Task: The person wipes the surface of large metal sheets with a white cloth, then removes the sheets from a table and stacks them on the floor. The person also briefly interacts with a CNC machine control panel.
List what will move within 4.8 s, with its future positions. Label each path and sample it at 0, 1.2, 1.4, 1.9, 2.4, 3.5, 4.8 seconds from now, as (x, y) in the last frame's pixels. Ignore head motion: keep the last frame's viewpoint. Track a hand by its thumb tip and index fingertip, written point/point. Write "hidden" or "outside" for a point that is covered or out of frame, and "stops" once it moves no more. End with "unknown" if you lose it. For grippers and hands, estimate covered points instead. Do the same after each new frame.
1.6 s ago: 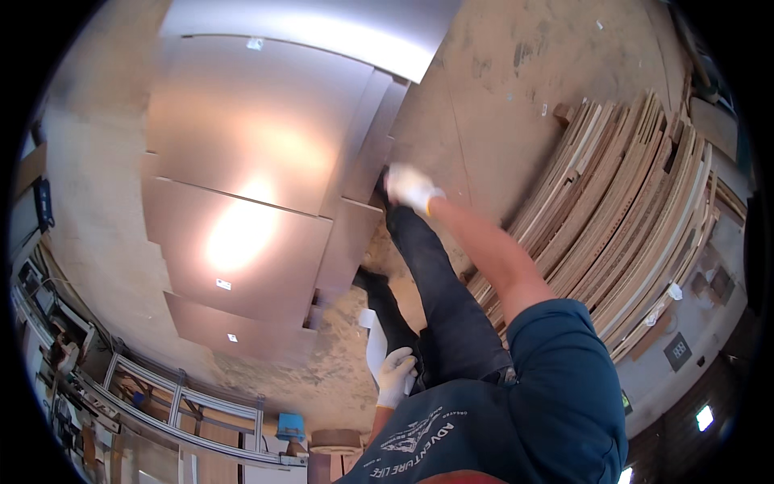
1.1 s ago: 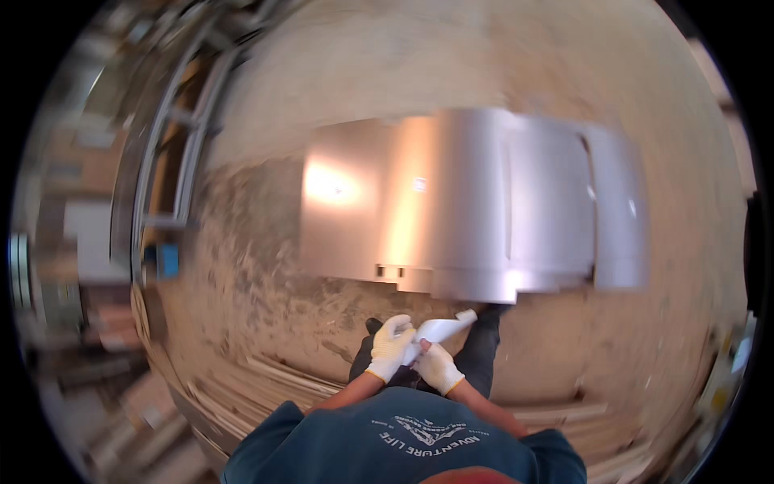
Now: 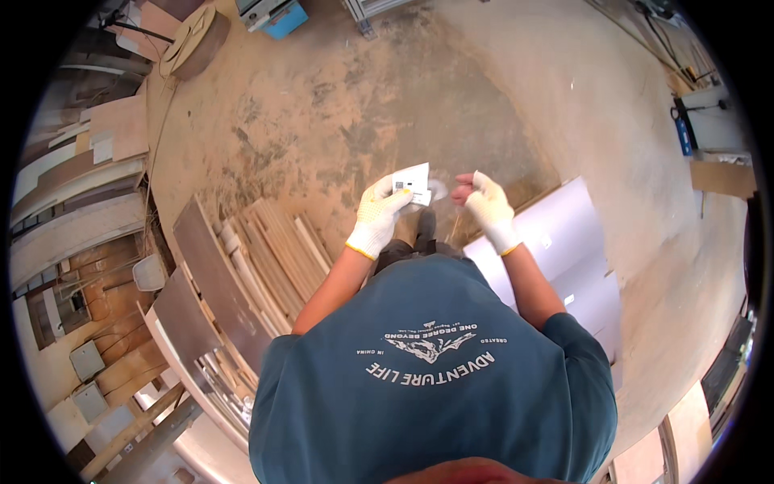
white label backing strip: (414, 186) outside outside outside outside outside outside
left hand: (410, 191)/(415, 176) outside outside outside outside outside outside
right hand: (459, 188)/(457, 181) outside outside outside outside outside outside

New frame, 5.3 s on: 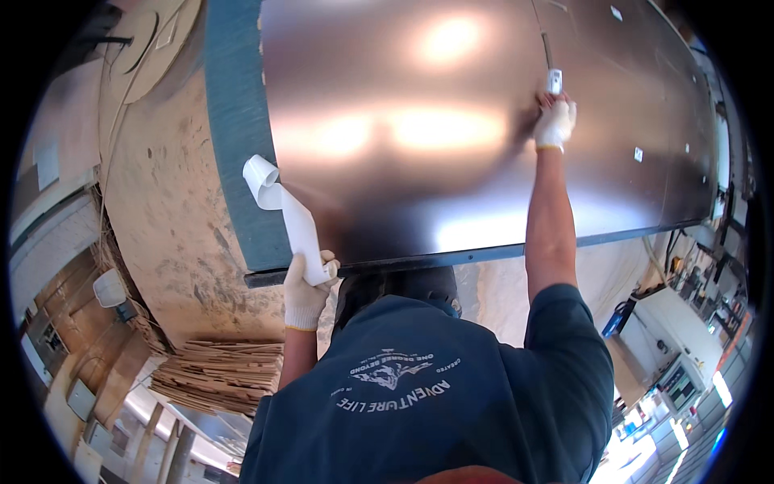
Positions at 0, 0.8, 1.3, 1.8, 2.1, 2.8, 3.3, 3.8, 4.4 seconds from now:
white label backing strip: (294, 218) (303, 240) (424, 287) (580, 361) (600, 349) (626, 365) (645, 344) (680, 351) (668, 361)
small white printed label: (554, 81) (432, 114) (432, 114) (432, 114) (432, 114) (432, 114) hidden hidden hidden
left hand: (294, 253)/(319, 249) (335, 284)/(336, 258) (495, 269)/(498, 267) (583, 355)/(579, 353) (601, 343)/(597, 341) (628, 361)/(624, 360) (647, 340)/(646, 341) (678, 353)/(681, 352) (663, 375)/(666, 372)
right hand: (559, 93)/(558, 90) (348, 186)/(358, 139) (486, 327)/(495, 313) (570, 363)/(569, 359) (592, 357)/(591, 351) (618, 371)/(617, 367) (620, 368)/(619, 366) (635, 390)/(635, 389) (648, 379)/(651, 380)

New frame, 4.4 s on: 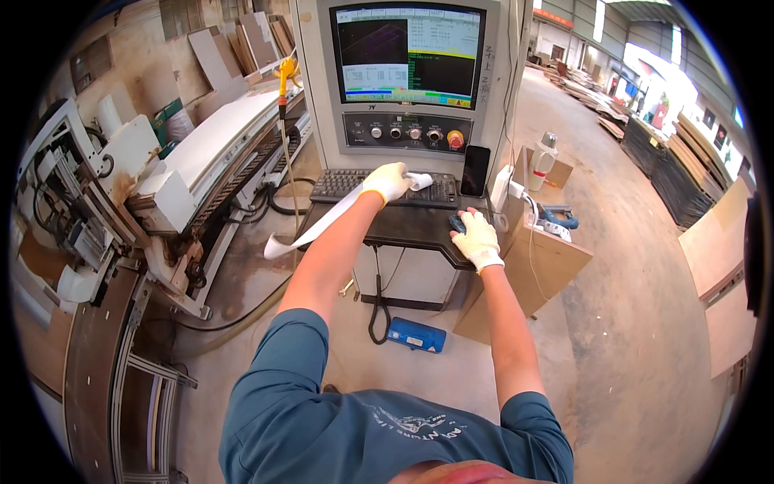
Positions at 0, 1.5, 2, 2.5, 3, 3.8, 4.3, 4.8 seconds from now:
white label backing strip: (339, 212) (371, 198) stops
left hand: (411, 182)/(403, 171) (375, 250)/(380, 233) (374, 252)/(376, 233) (377, 250)/(381, 233) (379, 250)/(382, 233) (380, 254)/(383, 235) (417, 311)/(423, 309) (409, 301)/(416, 300)
right hand: (454, 235)/(461, 212) (461, 239)/(461, 221) (460, 239)/(458, 221) (464, 241)/(460, 223) (465, 241)/(461, 223) (461, 238)/(459, 219) (466, 245)/(461, 226) (465, 246)/(464, 224)

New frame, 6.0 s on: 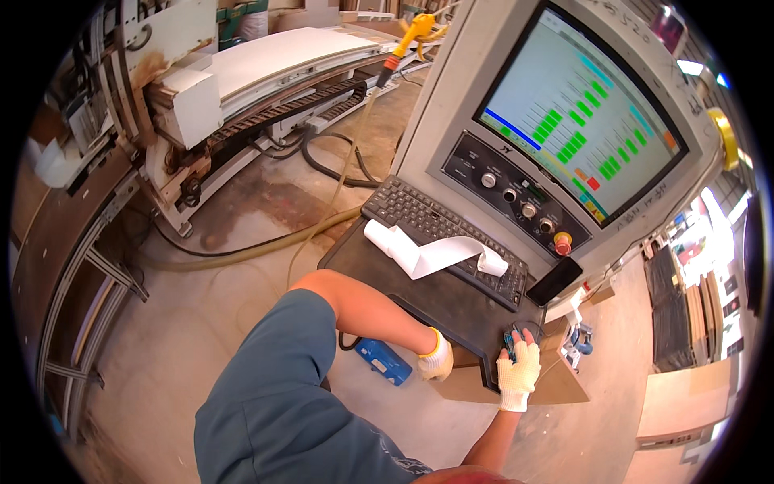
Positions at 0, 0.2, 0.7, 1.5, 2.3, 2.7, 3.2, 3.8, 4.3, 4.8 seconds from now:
right hand: (506, 354)/(515, 334) (507, 354)/(517, 333) (507, 354)/(518, 334) (507, 353)/(517, 334) (504, 353)/(515, 333) (503, 356)/(512, 334) (504, 352)/(519, 330) (503, 354)/(514, 336) (502, 353)/(524, 329) (496, 420)/(516, 419)

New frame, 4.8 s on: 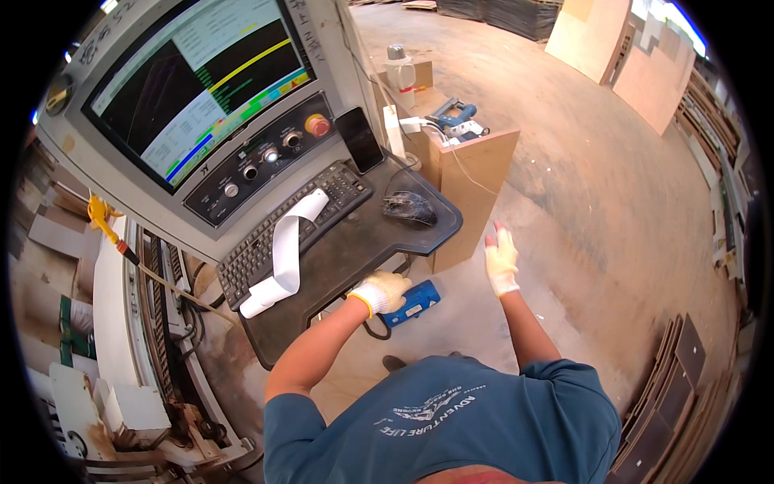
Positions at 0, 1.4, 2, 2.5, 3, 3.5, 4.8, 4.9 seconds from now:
left hand: (407, 300)/(408, 288) outside outside/(514, 481) outside outside outside outside outside
right hand: (486, 241)/(495, 221) (436, 386)/(434, 387) outside outside outside outside outside outside

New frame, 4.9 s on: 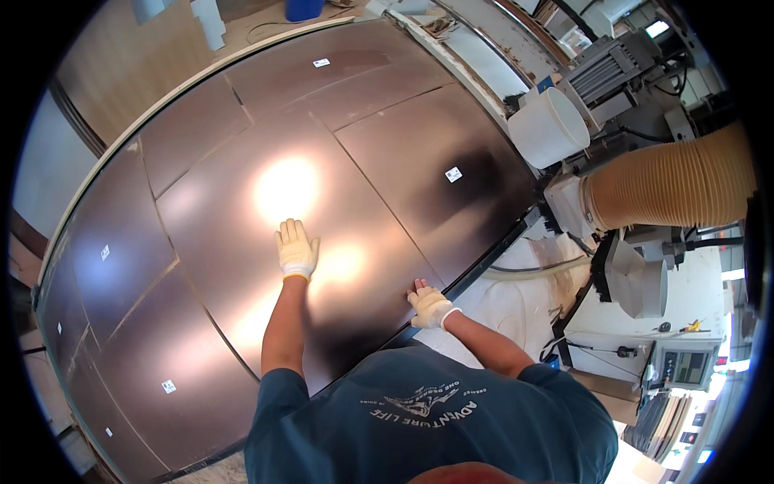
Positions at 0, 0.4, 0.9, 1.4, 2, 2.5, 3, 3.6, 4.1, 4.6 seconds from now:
glossy brown rectangular panel: (441, 177) (441, 177) (441, 177) (441, 177) (442, 177) (425, 177) (442, 175) (457, 179) (430, 267) (364, 412)
left hand: (316, 240)/(299, 225) (317, 254)/(289, 240) (316, 260)/(290, 245) (313, 260)/(291, 247) (300, 258)/(280, 246) (380, 274)/(357, 271) (407, 252)/(391, 261) (418, 257)/(407, 268) (557, 380)/(522, 392) outside
right hand: (414, 320)/(411, 293) (415, 317)/(410, 292) (411, 314)/(409, 295) (411, 314)/(409, 291) (488, 240)/(489, 241) (501, 206)/(496, 210) (515, 200)/(510, 200) (530, 178)/(526, 184) (484, 236)/(467, 239) (462, 273)/(434, 261)

